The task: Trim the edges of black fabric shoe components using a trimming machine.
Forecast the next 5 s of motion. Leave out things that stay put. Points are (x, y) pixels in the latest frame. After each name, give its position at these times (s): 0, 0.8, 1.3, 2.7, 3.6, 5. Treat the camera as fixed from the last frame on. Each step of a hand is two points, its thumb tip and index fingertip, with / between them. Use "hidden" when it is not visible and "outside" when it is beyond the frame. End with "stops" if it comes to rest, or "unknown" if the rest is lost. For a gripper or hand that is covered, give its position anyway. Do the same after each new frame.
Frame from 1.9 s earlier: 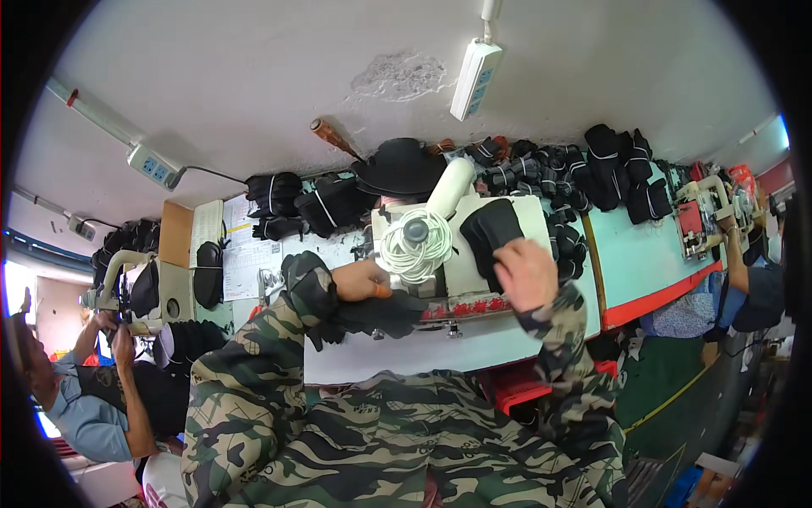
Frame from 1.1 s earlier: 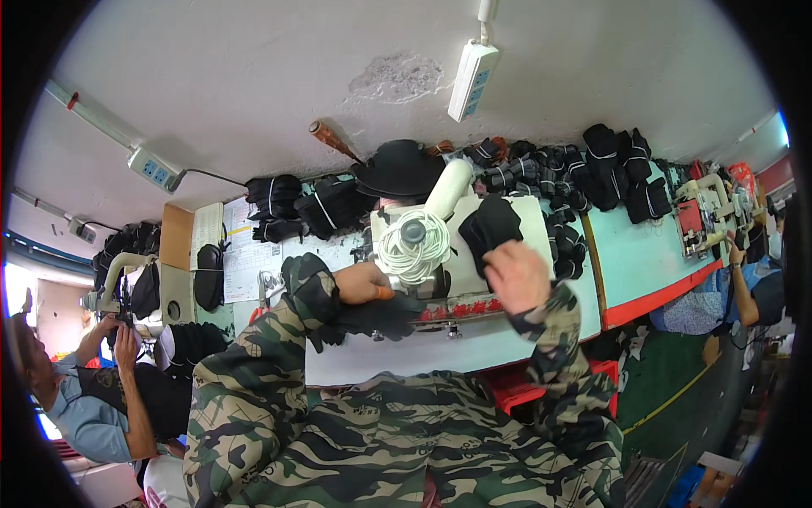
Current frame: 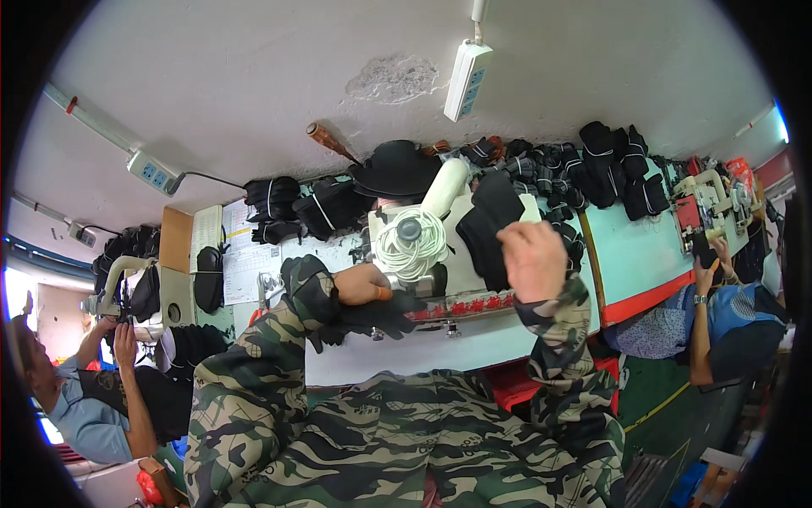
small bunch of black fabric shoe pieces: (383, 314) (424, 388) (391, 312) (384, 317) (389, 312) (460, 327)
left hand: (389, 294)/(387, 294) (435, 361)/(425, 362) (389, 297)/(386, 296) (402, 289)/(411, 271) (386, 296)/(385, 297) (436, 337)/(451, 340)
right hand: (503, 252)/(501, 242) (495, 275)/(496, 264) (430, 308)/(435, 302) (508, 253)/(504, 242) (431, 303)/(436, 297) (467, 335)/(461, 319)

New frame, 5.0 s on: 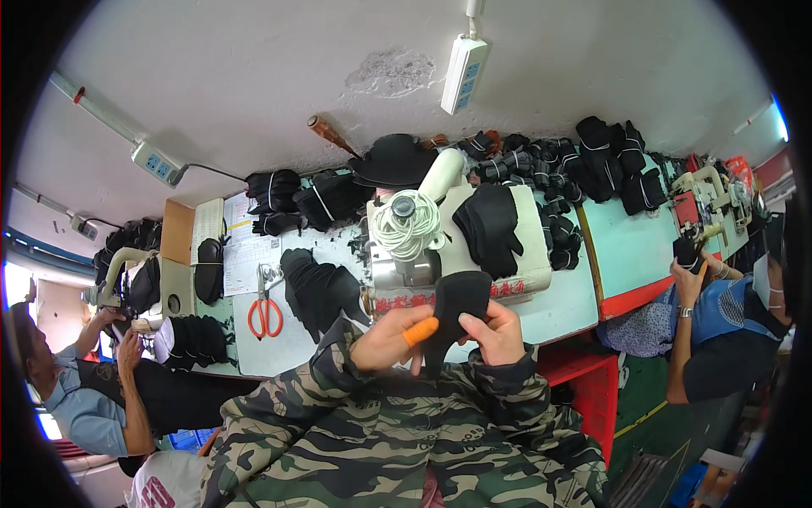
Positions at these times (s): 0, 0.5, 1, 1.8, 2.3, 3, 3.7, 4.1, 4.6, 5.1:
stack of black fabric shoe pieces: (487, 229) (487, 229) (497, 222) (521, 205) (491, 234) (567, 240) (557, 298) stops
left hand: (432, 319)/(447, 324) (438, 304)/(449, 316) (490, 235)/(466, 213) (513, 247)/(490, 221) (480, 230)/(470, 207) (515, 280)/(495, 235) (338, 294)/(290, 278) (314, 288)/(294, 280) (315, 298)/(311, 285) (309, 292)/(320, 286)
right hand: (463, 319)/(457, 304) (466, 311)/(458, 297) (514, 206)/(528, 193) (520, 236)/(533, 202) (506, 250)/(508, 226) (568, 246)/(566, 233) (483, 349)/(477, 330) (333, 287)/(354, 265) (316, 288)/(331, 270) (327, 303)/(338, 286)

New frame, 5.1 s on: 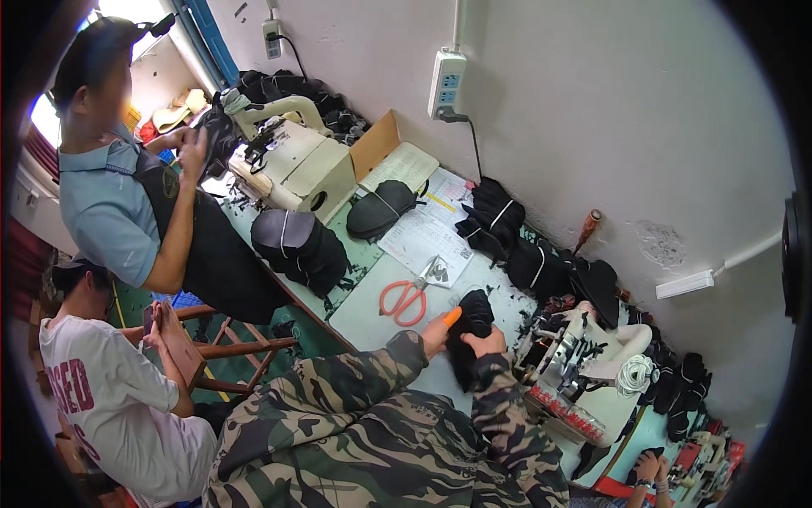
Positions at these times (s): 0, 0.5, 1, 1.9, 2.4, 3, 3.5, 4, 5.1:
pile of black fabric shoe pieces: (471, 330) (452, 364) (525, 419) (613, 404) (625, 405) (599, 436) (529, 411) (525, 402) (537, 400)
left hand: (454, 313)/(461, 314) (458, 342)/(461, 341) (436, 309)/(435, 284) (615, 388)/(618, 364) (623, 388)/(625, 380) (595, 430)/(606, 407) (536, 381)/(531, 376) (532, 367)/(525, 362) (543, 369)/(543, 369)
right hand: (464, 336)/(478, 329) (454, 381)/(469, 354) (510, 437)/(526, 417) (592, 419)/(620, 397) (600, 412)/(632, 397) (573, 446)/(564, 442) (533, 414)/(511, 420) (532, 399)/(505, 412) (546, 401)/(518, 407)

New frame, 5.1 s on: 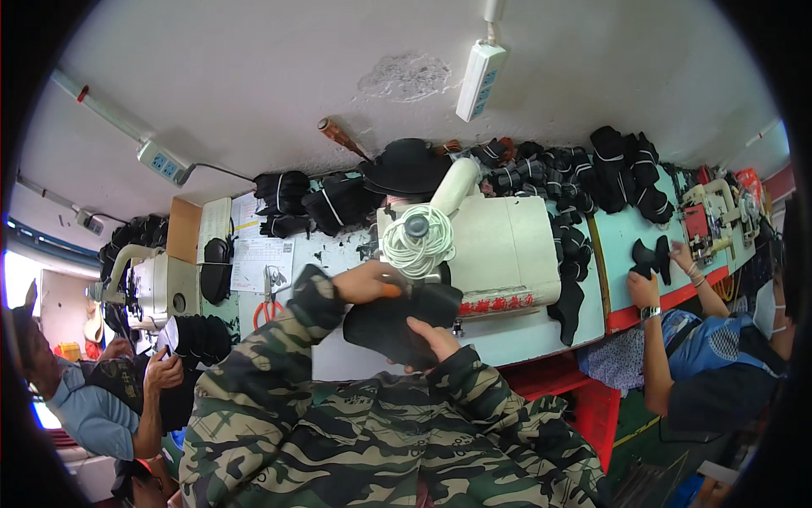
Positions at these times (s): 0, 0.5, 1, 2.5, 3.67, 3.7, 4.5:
pile of black fabric shoe pieces: (391, 326) (394, 329) (376, 326) (354, 346) (395, 330) (394, 330) (403, 326)
black fabric shoe piece: hidden hidden (437, 313) (516, 253) stops
left hand: (394, 287)/(401, 285) (408, 281)/(408, 275) (360, 318)/(369, 305) (353, 360)/(343, 283) (393, 292)/(389, 288) (392, 292)/(389, 289) (402, 280)/(403, 275)
right hand: (410, 318)/(392, 341) (410, 320)/(391, 335) (403, 335)/(391, 340) (373, 345)/(357, 349) (405, 323)/(400, 324) (404, 322)/(398, 323) (411, 316)/(410, 312)

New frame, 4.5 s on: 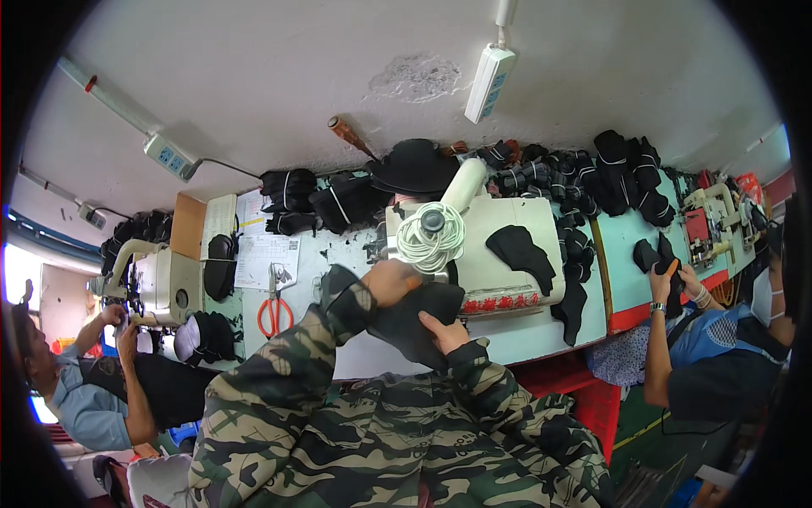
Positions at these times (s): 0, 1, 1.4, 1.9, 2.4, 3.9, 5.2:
pile of black fabric shoe pieces: (412, 324) (411, 328) (412, 330) (405, 343) (405, 333) (416, 323) (401, 340)
black fabric shoe piece: hidden (454, 309) (471, 297) (522, 257) (522, 257) (522, 257) hidden
left hand: (414, 279)/(415, 274) (401, 292)/(406, 281) (414, 292)/(412, 290) (418, 300)/(417, 301) (408, 299)/(406, 299) (418, 279)/(419, 274) (417, 297)/(416, 301)
right hand: (421, 314)/(419, 311) (426, 321)/(427, 312) (455, 305)/(462, 291) (447, 322)/(447, 302) (417, 322)/(419, 338) (429, 318)/(430, 314) (459, 321)/(468, 289)

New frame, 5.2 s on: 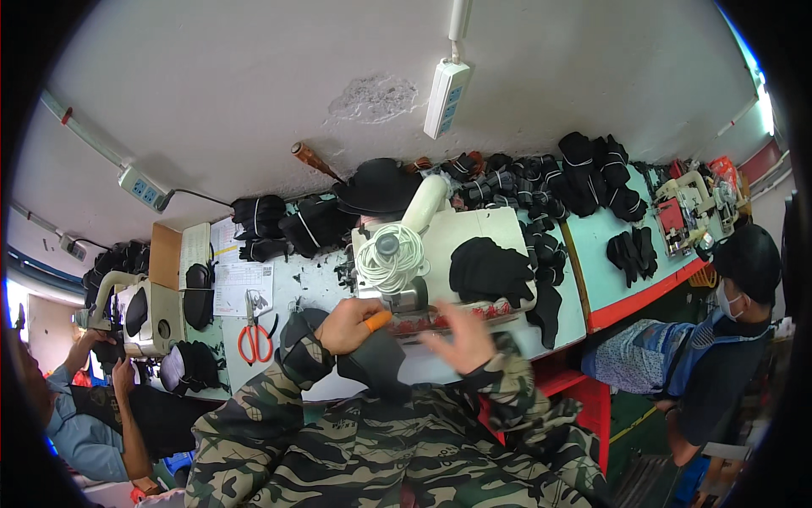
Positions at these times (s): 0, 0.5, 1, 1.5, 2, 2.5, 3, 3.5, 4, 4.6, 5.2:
pile of black fabric shoe pieces: (376, 359) (381, 350) (387, 339) (396, 340) (397, 339) (396, 339) (402, 335) (399, 337) (403, 337) (410, 334) (439, 316)
left hand: (387, 316)/(386, 320) (376, 317)/(378, 319) (384, 305)/(387, 302) (385, 298)/(382, 298) (378, 309)/(376, 304) (377, 310)/(378, 313) (378, 309)/(385, 307) (386, 299)/(388, 294) (382, 311)/(384, 316) (374, 313)/(378, 316) (351, 291)/(346, 296)
right hand: (430, 336)/(436, 304) (391, 344)/(387, 349) (397, 330)/(399, 340) (397, 338)/(402, 344) (401, 338)/(402, 339) (403, 338)/(404, 336) (411, 335)/(410, 334) (410, 337)/(409, 334) (412, 338)/(412, 332) (416, 337)/(414, 330) (448, 322)/(449, 310)

